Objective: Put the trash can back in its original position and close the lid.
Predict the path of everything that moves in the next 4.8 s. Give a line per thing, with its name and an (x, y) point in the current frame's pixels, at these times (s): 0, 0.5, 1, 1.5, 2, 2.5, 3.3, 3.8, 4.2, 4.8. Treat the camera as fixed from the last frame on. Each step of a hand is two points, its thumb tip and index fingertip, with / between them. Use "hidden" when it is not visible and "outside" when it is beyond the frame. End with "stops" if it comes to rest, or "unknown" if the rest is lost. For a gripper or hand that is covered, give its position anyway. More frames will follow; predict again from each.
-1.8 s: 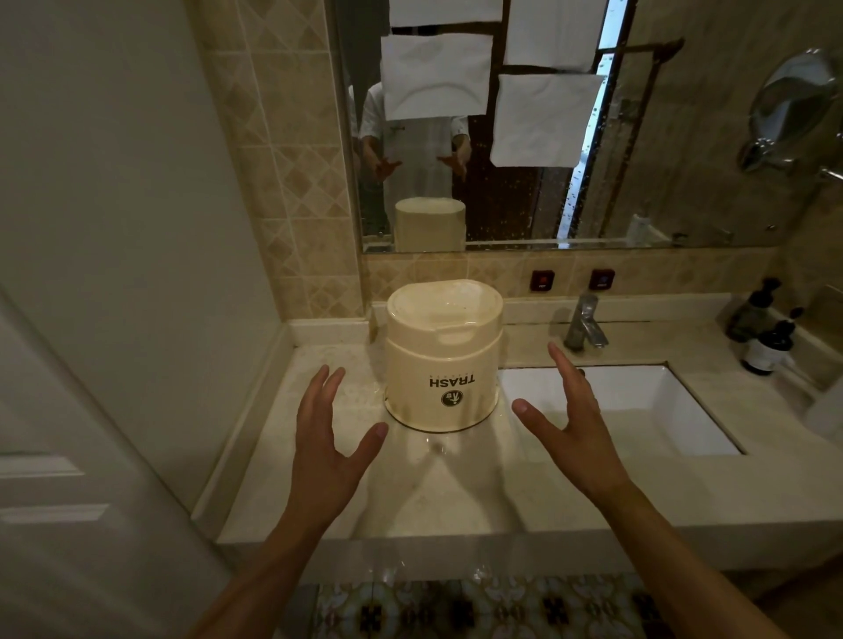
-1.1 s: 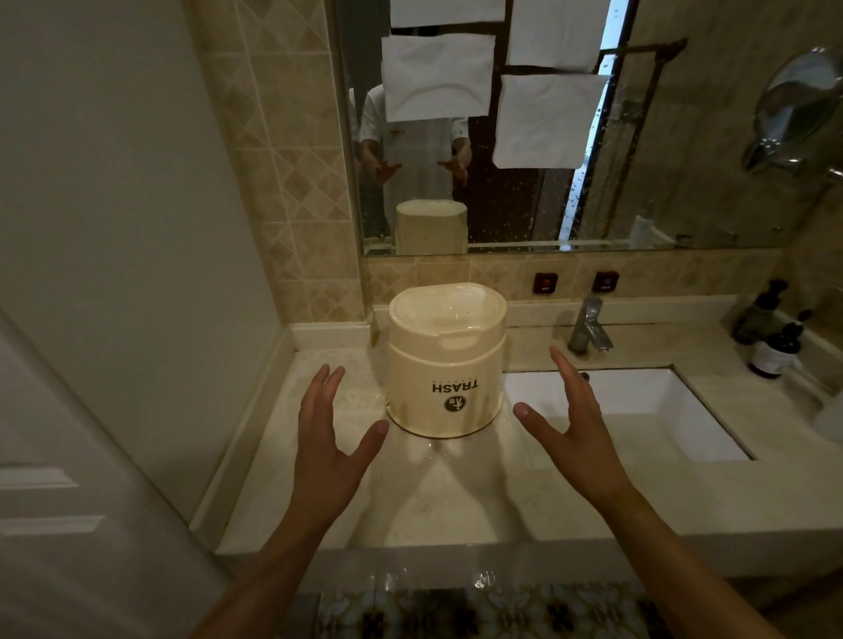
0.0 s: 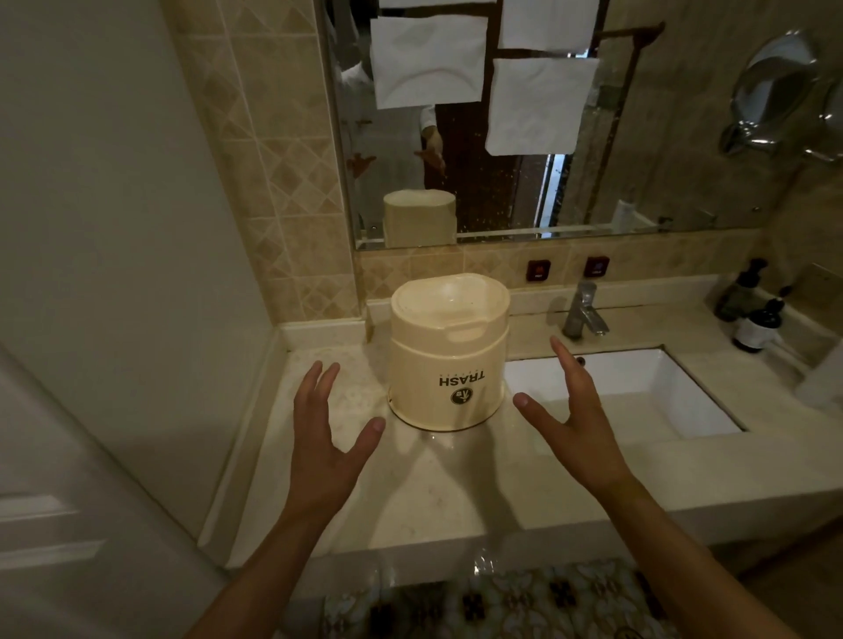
cream trash can bucket: (449, 354) (449, 354) (449, 354) (451, 350) (467, 320) (447, 322) (447, 316) (473, 375) (515, 376) (487, 407)
left hand: (379, 418)/(340, 365) (401, 355)/(365, 326) (396, 298)/(396, 308) (396, 287)/(403, 307) (412, 255)/(415, 268) (411, 285)/(387, 272) (385, 278)/(375, 266) (433, 318)/(428, 299) (463, 377)/(456, 327) (466, 435)/(388, 418)
right hand: (515, 396)/(552, 336) (531, 334)/(547, 310) (517, 301)/(516, 307) (504, 298)/(496, 313) (522, 269)/(501, 285) (494, 317)/(514, 270) (513, 302)/(511, 285) (508, 304)/(498, 282) (508, 324)/(497, 298) (520, 453)/(516, 450)

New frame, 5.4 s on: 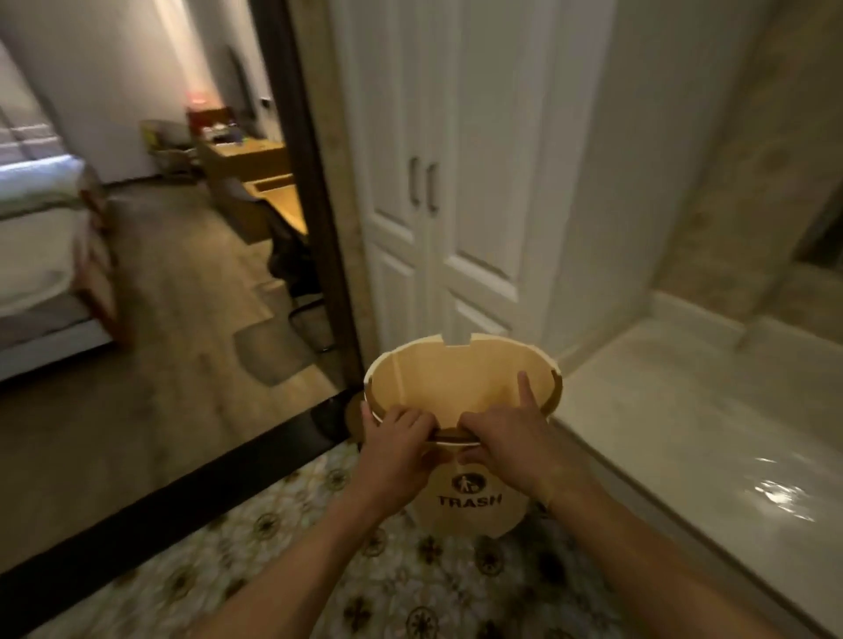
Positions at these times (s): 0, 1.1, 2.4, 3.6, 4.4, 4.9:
cream trash can bucket: (464, 432) (293, 361) (302, 380) (308, 450) (369, 402) (377, 412)
brown oval trash can lid: (354, 416) (354, 416) (354, 416) (371, 408) (388, 371) (388, 371)
left hand: (433, 455)/(423, 441) (300, 354)/(282, 350) (310, 374)/(309, 378) (309, 450)/(307, 450) (344, 414)/(345, 415) (352, 428)/(353, 423)
right hand: (446, 443)/(456, 436) (289, 341)/(307, 340) (302, 378)/(318, 384) (368, 424)/(366, 430) (403, 378)/(401, 377) (404, 376)/(402, 376)

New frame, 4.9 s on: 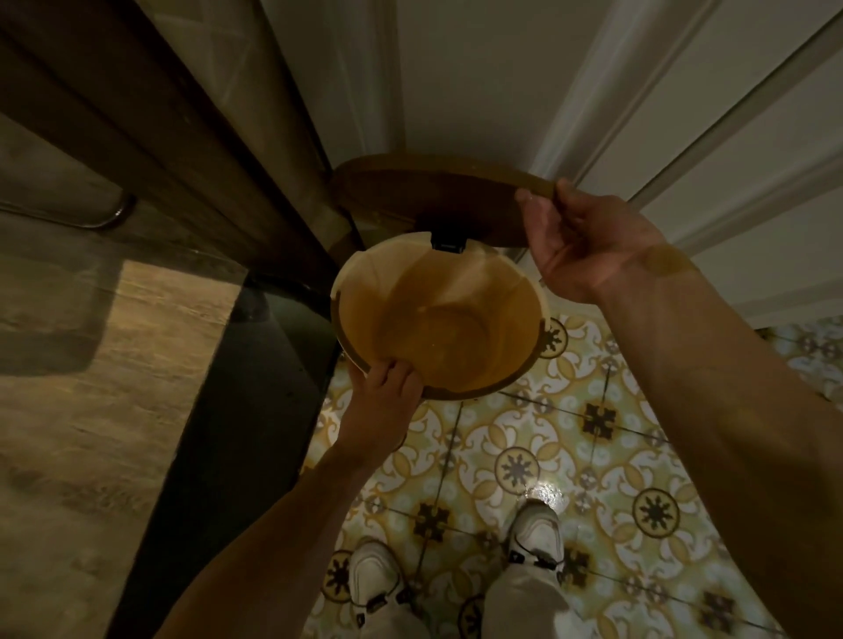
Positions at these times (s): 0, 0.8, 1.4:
brown oval trash can lid: (441, 198) (443, 200) (433, 323)
left hand: (410, 391)/(408, 384) (390, 412)/(404, 375) (360, 456)/(353, 404)
right hand: (543, 186)/(525, 191) (541, 193)/(525, 203) (484, 399)/(468, 397)

